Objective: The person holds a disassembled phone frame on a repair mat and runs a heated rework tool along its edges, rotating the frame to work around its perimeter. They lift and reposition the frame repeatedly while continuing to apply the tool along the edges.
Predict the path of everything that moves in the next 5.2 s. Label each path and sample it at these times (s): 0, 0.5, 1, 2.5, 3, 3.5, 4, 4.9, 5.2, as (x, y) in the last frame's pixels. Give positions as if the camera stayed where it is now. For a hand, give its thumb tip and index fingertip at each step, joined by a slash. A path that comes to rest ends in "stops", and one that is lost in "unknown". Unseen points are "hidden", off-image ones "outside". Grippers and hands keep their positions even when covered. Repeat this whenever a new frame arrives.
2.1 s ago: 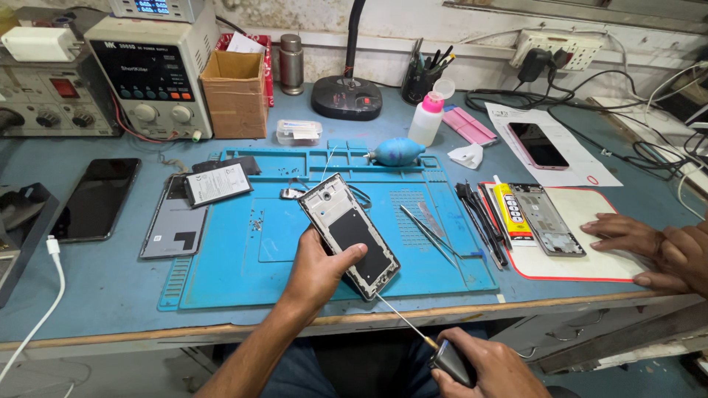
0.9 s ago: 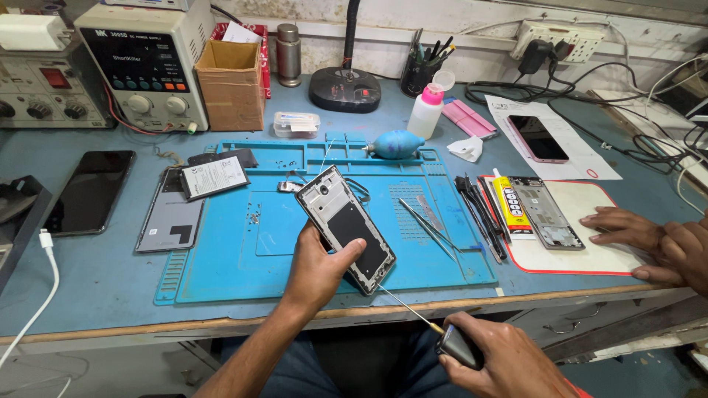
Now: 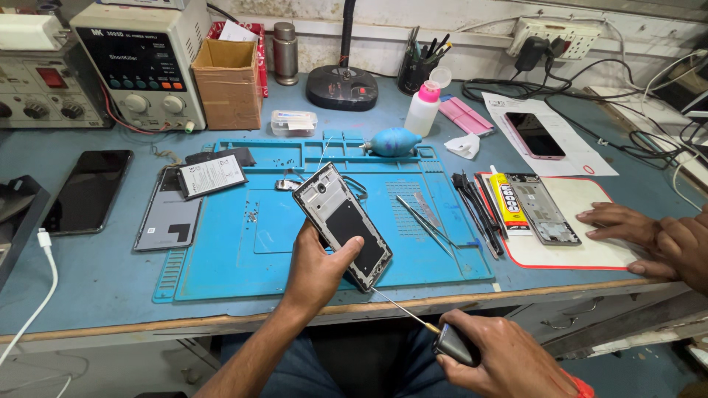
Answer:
silver and black phone frame: (342, 227) (342, 226) (343, 225) (376, 223) stops
black rework tool with thin metal rod: (454, 343) (454, 340) (457, 335) (455, 290) (450, 303) (452, 295) stops
left hand: (360, 239)/(351, 221) (360, 239)/(350, 220) (362, 240)/(350, 219) (381, 240)/(379, 203) stops
right hand: (441, 362)/(441, 319) (440, 357)/(444, 315) (447, 353)/(449, 317) (459, 312)/(436, 271) (453, 324)/(431, 282) (453, 316)/(432, 273) stops

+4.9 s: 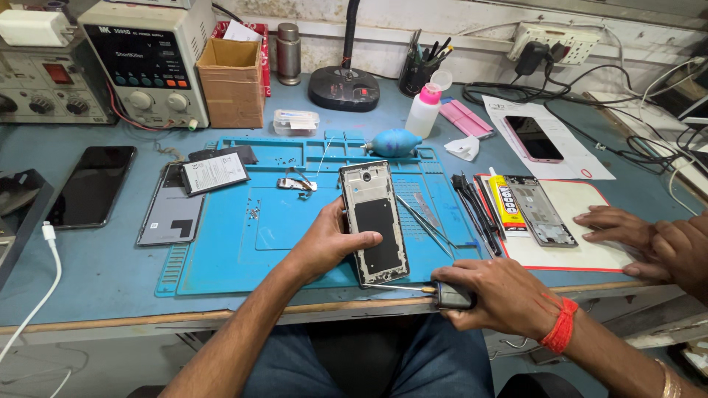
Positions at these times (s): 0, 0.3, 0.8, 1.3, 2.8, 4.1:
silver and black phone frame: (374, 222) (373, 222) (372, 222) (371, 222) (369, 224) (382, 257)
black rework tool with thin metal rod: (451, 295) (453, 298) (460, 300) (445, 300) (490, 301) (484, 306)
left hand: (380, 238)/(378, 207) (379, 237)/(377, 205) (379, 238)/(377, 206) (378, 238)/(377, 204) (370, 232)/(372, 207) (385, 272)/(399, 243)
right hand: (451, 317)/(431, 274) (452, 320)/(433, 276) (457, 320)/(439, 277) (449, 322)/(428, 278) (479, 321)/(473, 277) (474, 326)/(463, 281)

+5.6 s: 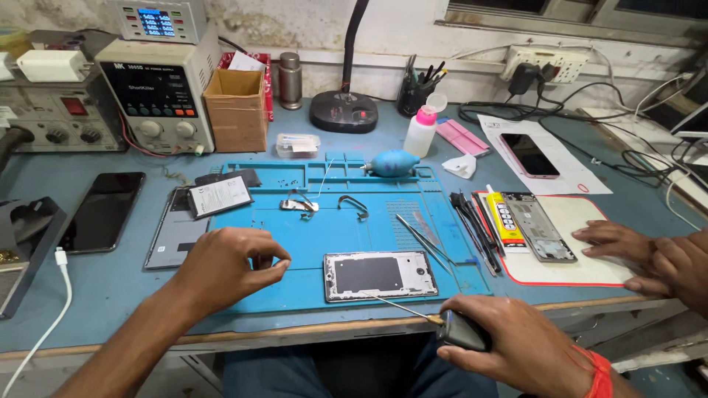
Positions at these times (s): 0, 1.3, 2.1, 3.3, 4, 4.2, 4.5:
black rework tool with thin metal rod: (459, 329) (493, 311) (481, 309) (451, 307) (451, 307) (447, 305) (436, 308)
left hand: (279, 267)/(283, 261) (324, 307)/(337, 243) (329, 305)/(339, 242) (331, 303)/(343, 243) stops
right hand: (444, 353)/(446, 311) (489, 338)/(475, 294) (479, 334)/(465, 289) (453, 328)/(432, 285) (450, 327)/(434, 285) (448, 325)/(430, 283) (439, 330)/(419, 287)

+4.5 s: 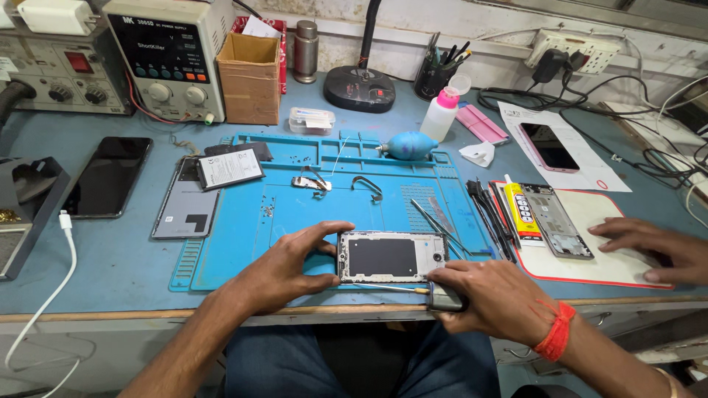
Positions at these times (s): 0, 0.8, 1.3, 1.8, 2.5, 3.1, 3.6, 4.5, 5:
silver and black phone frame: (392, 256) (390, 258) (391, 258) (391, 258) (363, 212) (376, 219) (379, 225) stops
black rework tool with thin metal rod: (444, 296) (426, 293) (432, 307) (513, 314) (495, 330) (478, 347) (464, 358) (473, 348) (456, 354)
left hand: (340, 285)/(354, 228) (337, 285)/(354, 229) (334, 284)/(352, 226) (347, 297)/(357, 214) (347, 176)/(330, 138) (346, 155)/(387, 146) (355, 163)/(394, 159) stops
right hand: (445, 318)/(427, 274) (424, 315)/(416, 271) (432, 329)/(423, 286) (493, 329)/(505, 302) (479, 343)/(491, 307) (461, 358)/(467, 326) (449, 370)/(456, 331) (458, 365)/(462, 320) (449, 371)/(447, 324)

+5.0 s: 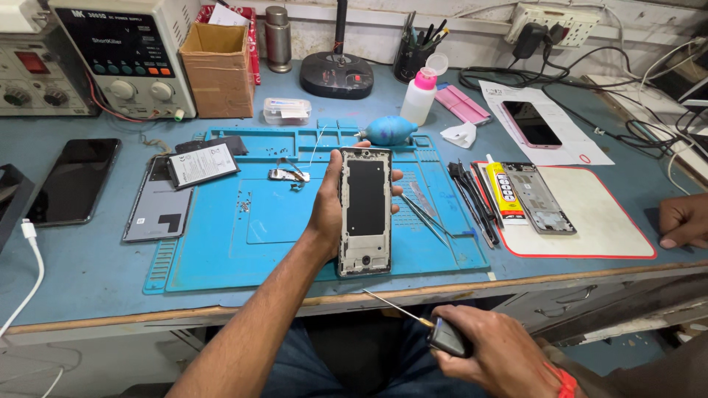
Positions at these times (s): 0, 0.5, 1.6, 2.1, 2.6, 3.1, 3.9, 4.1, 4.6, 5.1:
silver and black phone frame: (365, 212) (365, 211) (365, 224) (363, 224) (359, 224) (340, 237) (340, 241) stops
black rework tool with thin metal rod: (446, 336) (473, 313) (461, 332) (460, 334) (456, 344) (444, 355) (434, 348) (440, 352) (439, 351) (444, 357)
left hand: (332, 151)/(372, 143) (333, 149)/(374, 144) (353, 160)/(390, 166) (352, 161)/(387, 166) (332, 160)/(369, 159) (287, 191)/(324, 169) (287, 196)/(324, 174) stops
right hand: (439, 353)/(436, 307) (456, 329)/(463, 289) (447, 348)/(449, 304) (449, 353)/(449, 307) (439, 359)/(447, 323) (425, 364)/(437, 339) (417, 354)/(428, 330) (422, 358)/(433, 332) (423, 360)/(432, 334) (430, 369)/(437, 334)

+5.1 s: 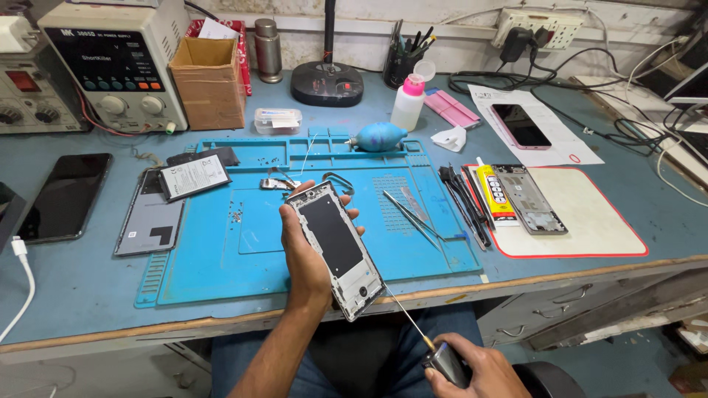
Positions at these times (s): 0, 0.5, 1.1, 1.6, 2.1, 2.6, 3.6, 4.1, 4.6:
silver and black phone frame: (335, 250) (333, 245) (367, 221) stops
black rework tool with thin metal rod: (444, 362) (449, 361) (460, 329) (461, 320) (455, 322) (446, 318) (416, 329) (405, 328) (414, 328)
left hand: (280, 207)/(314, 184) (278, 207)/(313, 179) (355, 153)/(398, 161) (359, 154)/(401, 161) (358, 155)/(400, 162) (358, 154)/(400, 162) (355, 154)/(397, 159) (354, 153)/(395, 159) (351, 153)/(393, 155)
right hand: (429, 374)/(435, 338) (432, 373)/(439, 339) (449, 348)/(449, 302) (460, 339)/(449, 292) (453, 342)/(442, 295) (446, 340)/(431, 296) (410, 347)/(408, 302) (398, 345)/(394, 302) (404, 346)/(401, 301)

